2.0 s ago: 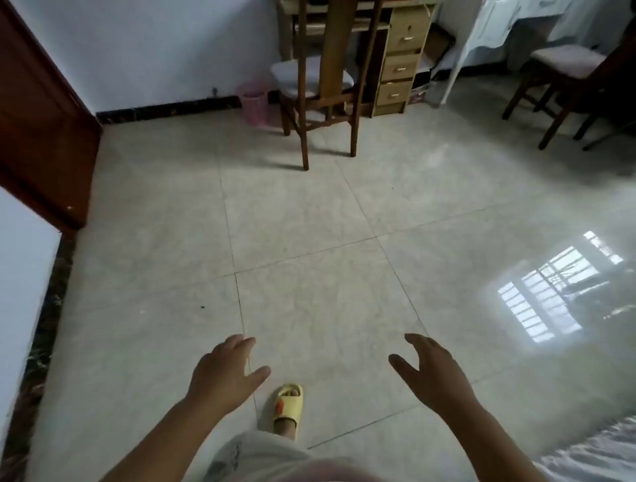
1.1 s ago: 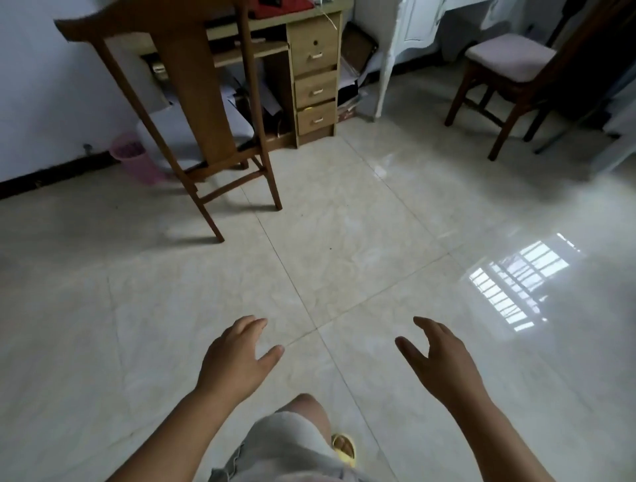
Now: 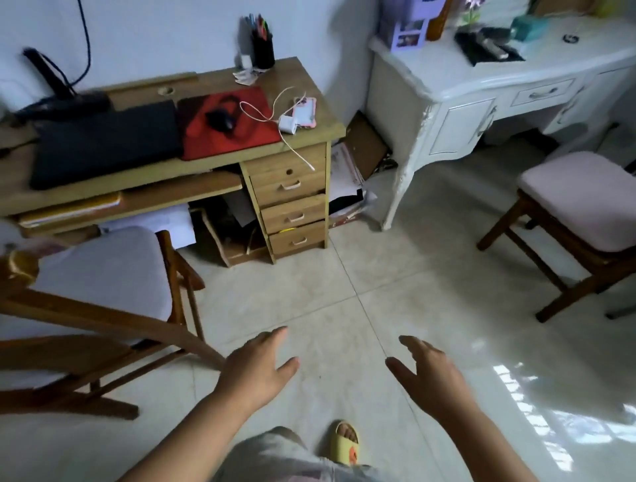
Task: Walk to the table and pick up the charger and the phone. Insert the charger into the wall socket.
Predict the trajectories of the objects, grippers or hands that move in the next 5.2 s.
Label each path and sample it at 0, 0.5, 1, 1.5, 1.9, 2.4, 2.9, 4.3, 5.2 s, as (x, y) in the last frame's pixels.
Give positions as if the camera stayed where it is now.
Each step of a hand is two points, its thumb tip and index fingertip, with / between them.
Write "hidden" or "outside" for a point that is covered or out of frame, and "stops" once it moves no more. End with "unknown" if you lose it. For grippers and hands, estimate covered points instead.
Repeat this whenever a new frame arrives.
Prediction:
white charger plug: (287, 124) (287, 124) (287, 124) (293, 121) (245, 69) outside outside outside outside
white charging cable: (268, 116) (268, 116) (268, 116) (274, 109) (265, 78) (201, 38) outside outside outside
left hand: (301, 350)/(287, 318) (246, 222)/(230, 215) (293, 133)/(282, 117) (292, 128)/(293, 124) (252, 78)/(244, 66) outside outside outside outside
right hand: (386, 356)/(400, 332) (322, 172)/(328, 164) (318, 104)/(323, 104) (301, 82)/(303, 83) (269, 58)/(271, 58) (229, 8)/(236, 16) outside outside outside

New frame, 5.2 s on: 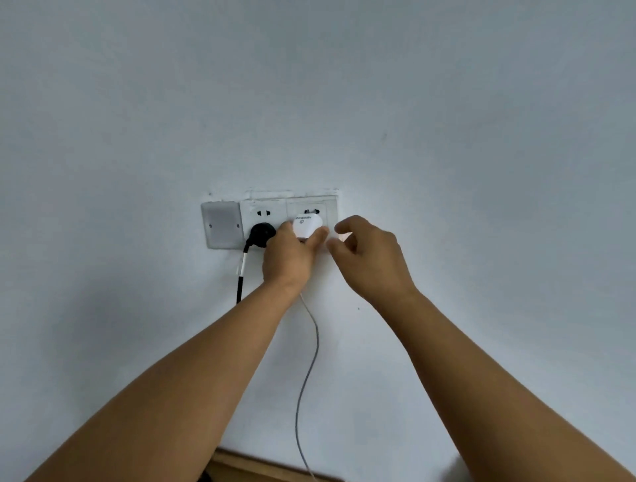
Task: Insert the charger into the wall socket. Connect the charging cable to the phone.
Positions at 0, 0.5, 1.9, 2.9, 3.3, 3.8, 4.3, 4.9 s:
white charging cable: (307, 378) (311, 359) (280, 272) outside outside outside outside outside
left hand: (325, 225)/(303, 229) (312, 257)/(301, 230) (286, 282)/(291, 304) outside outside outside outside outside
right hand: (331, 233)/(334, 224) (306, 240)/(303, 215) (305, 224)/(325, 233) outside outside outside outside outside

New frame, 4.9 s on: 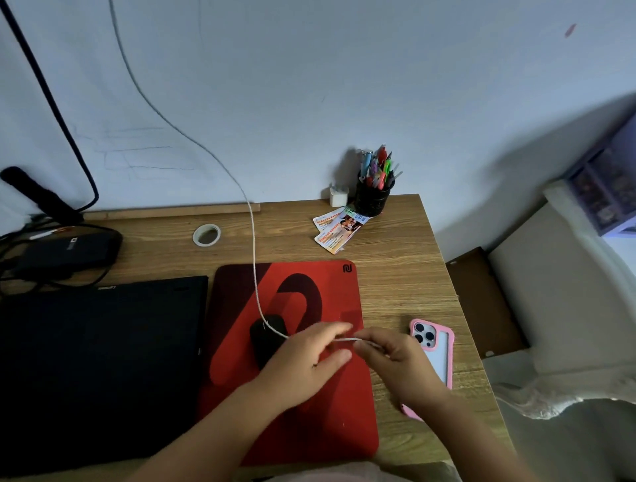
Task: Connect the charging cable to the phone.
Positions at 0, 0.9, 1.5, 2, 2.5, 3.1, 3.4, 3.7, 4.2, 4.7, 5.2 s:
white charging cable: (253, 244) (275, 206) (230, 202) (250, 191) (232, 194) (239, 194) (238, 195) (263, 210) (240, 218) (252, 216) (252, 217)
smartphone in pink case: (430, 366) (427, 367) (400, 301) (390, 291) (387, 294) (390, 287) (388, 283) (387, 286) (373, 308) stops
left hand: (354, 352)/(354, 323) (373, 346)/(374, 351) (357, 332)/(347, 357) (353, 346)/(333, 371) (353, 351)/(328, 373) (365, 345)/(338, 368) (365, 349)/(336, 369) (335, 326)/(333, 359) (319, 296)/(336, 299) (322, 281)/(340, 269) (320, 279)/(334, 271)
right hand: (352, 345)/(342, 346) (404, 365)/(452, 334) (450, 272)/(380, 259) (436, 265)/(370, 252) (436, 259)/(362, 259) (441, 253)/(365, 257) (440, 244)/(363, 254) (437, 238)/(348, 259) (415, 249)/(326, 285) (410, 251)/(329, 278) (411, 252)/(333, 275)

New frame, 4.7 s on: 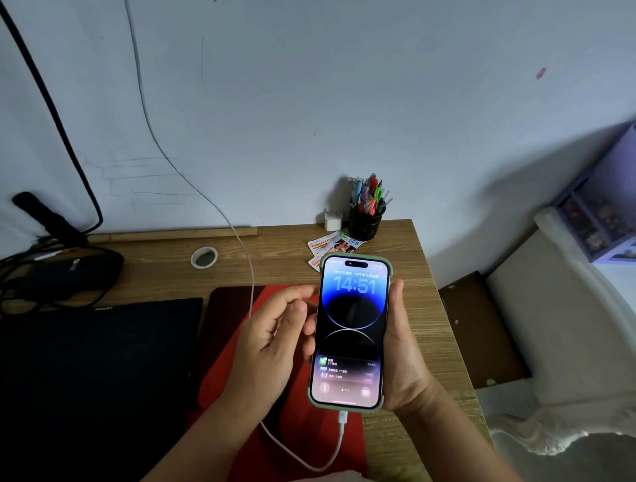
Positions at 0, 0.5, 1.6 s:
smartphone in pink case: (351, 331) (349, 332) (337, 363)
left hand: (303, 305)/(322, 294) (302, 303)/(317, 295) (289, 318)/(301, 314)
right hand: (390, 277)/(310, 303) (392, 277)/(314, 299) (368, 328)/(351, 352)

